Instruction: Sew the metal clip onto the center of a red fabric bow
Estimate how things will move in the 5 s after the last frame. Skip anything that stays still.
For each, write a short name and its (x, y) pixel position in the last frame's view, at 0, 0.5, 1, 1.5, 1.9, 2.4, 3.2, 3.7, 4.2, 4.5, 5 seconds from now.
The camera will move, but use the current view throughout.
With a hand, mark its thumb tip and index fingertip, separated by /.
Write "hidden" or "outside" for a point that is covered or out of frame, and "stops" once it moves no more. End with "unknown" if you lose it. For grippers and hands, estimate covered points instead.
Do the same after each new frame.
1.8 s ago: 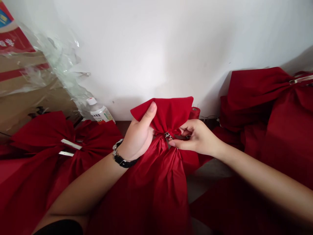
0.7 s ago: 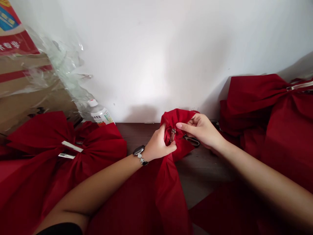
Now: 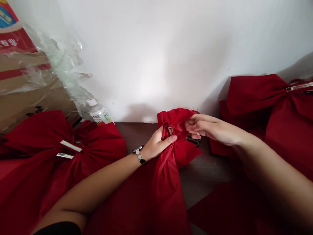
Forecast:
red fabric bow: (167, 155) (166, 154) (167, 157) (168, 158) (168, 159) (168, 161) (167, 161) (165, 161) (163, 159) stops
metal clip: (171, 131) (169, 131) (175, 137) (174, 137) (175, 137) (176, 138) (178, 141) (179, 139) stops
left hand: (177, 136)/(176, 129) (174, 136)/(174, 127) (179, 143)/(180, 137) (179, 143)/(178, 141) (179, 143)/(181, 138) (179, 146)/(181, 139) (182, 147)/(182, 133) (181, 145)/(180, 138) (181, 143)/(182, 132) stops
right hand: (186, 130)/(190, 130) (184, 129)/(182, 130) (184, 129)/(182, 133) (184, 128)/(177, 129) (184, 129)/(179, 129) (183, 132)/(181, 131) (185, 134)/(181, 132) (187, 132)/(184, 134) (184, 132)/(182, 132) (184, 136)/(185, 134) (185, 133)/(184, 133)

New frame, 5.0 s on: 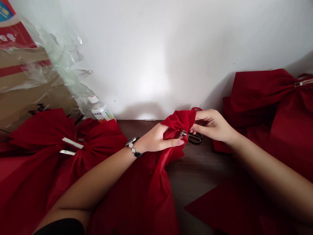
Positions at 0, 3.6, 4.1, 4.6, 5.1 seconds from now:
red fabric bow: (165, 157) (174, 163) stops
metal clip: (182, 134) (178, 144) (179, 145) (180, 144) (181, 143)
left hand: (184, 143)/(186, 130) (186, 153)/(190, 145) (189, 155)/(193, 147) (189, 154)/(195, 145) (187, 151)/(189, 146)

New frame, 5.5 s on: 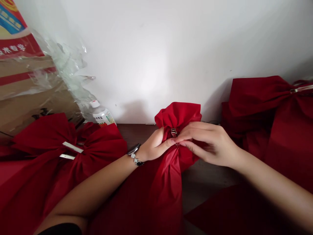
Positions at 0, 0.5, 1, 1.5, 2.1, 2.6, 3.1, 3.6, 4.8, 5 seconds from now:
red fabric bow: (170, 155) (166, 154) (162, 160) (163, 164) stops
metal clip: (174, 133) (170, 132) (171, 138) (171, 140) (170, 141) stops
sewing needle with red thread: (176, 142) (173, 135) (173, 139) (173, 141) stops
left hand: (177, 139)/(176, 137) (172, 135)/(169, 129) (171, 142)/(166, 137) (172, 144)/(167, 134) stops
right hand: (184, 145)/(179, 145) (173, 136)/(175, 136) (172, 142)/(175, 142) (173, 145)/(175, 145) (175, 144)/(176, 146) stops

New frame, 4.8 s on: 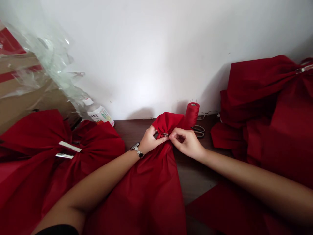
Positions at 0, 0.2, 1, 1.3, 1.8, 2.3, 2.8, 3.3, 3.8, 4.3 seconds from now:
metal clip: (165, 135) (165, 136) (167, 135) (168, 136) (171, 142) (172, 144) (172, 143) (169, 140) stops
left hand: (168, 138)/(164, 126) (168, 138)/(164, 127) (169, 139)/(164, 124) (170, 140)/(166, 129) (172, 145)/(169, 127) (173, 147)/(173, 125) (174, 148)/(175, 139) (172, 143)/(170, 128) stops
right hand: (171, 138)/(173, 141) (171, 138)/(172, 142) (170, 140)/(173, 138) (170, 139)/(175, 138) (174, 132)/(175, 136) (177, 133)/(175, 133) (175, 134)/(174, 133) (174, 127)/(175, 128) (186, 121)/(185, 123) (186, 125)/(187, 128)

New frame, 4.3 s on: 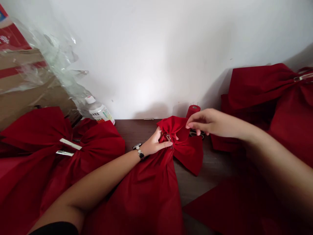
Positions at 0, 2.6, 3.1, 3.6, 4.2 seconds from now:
left hand: (173, 143)/(172, 130) (173, 142)/(174, 135) (171, 136)/(171, 127) (171, 137)/(171, 130) (172, 139)/(172, 130)

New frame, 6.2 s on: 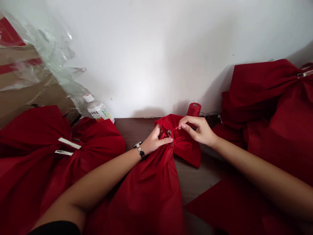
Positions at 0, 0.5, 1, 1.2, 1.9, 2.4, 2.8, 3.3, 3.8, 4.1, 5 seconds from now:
sewing needle with red thread: (178, 128) (180, 128) (179, 123) (179, 127) (178, 133) (180, 137) (181, 137) (180, 138) (180, 135) hidden hidden
left hand: (172, 139)/(170, 121) (171, 135)/(166, 119) (170, 132)/(164, 115) (172, 136)/(167, 119) (174, 140)/(173, 127) (174, 143)/(174, 130) (174, 144)/(175, 133) (175, 144)/(175, 132) (174, 142)/(174, 129) stops
right hand: (182, 125)/(180, 128) (184, 128)/(180, 130) (182, 126)/(180, 127) (178, 126)/(178, 129) (177, 129)/(177, 131) (178, 132)/(179, 135) (179, 135)/(179, 133) (176, 135)/(179, 135) (176, 134)/(178, 132) (176, 134)/(177, 134) (177, 134)/(178, 135)

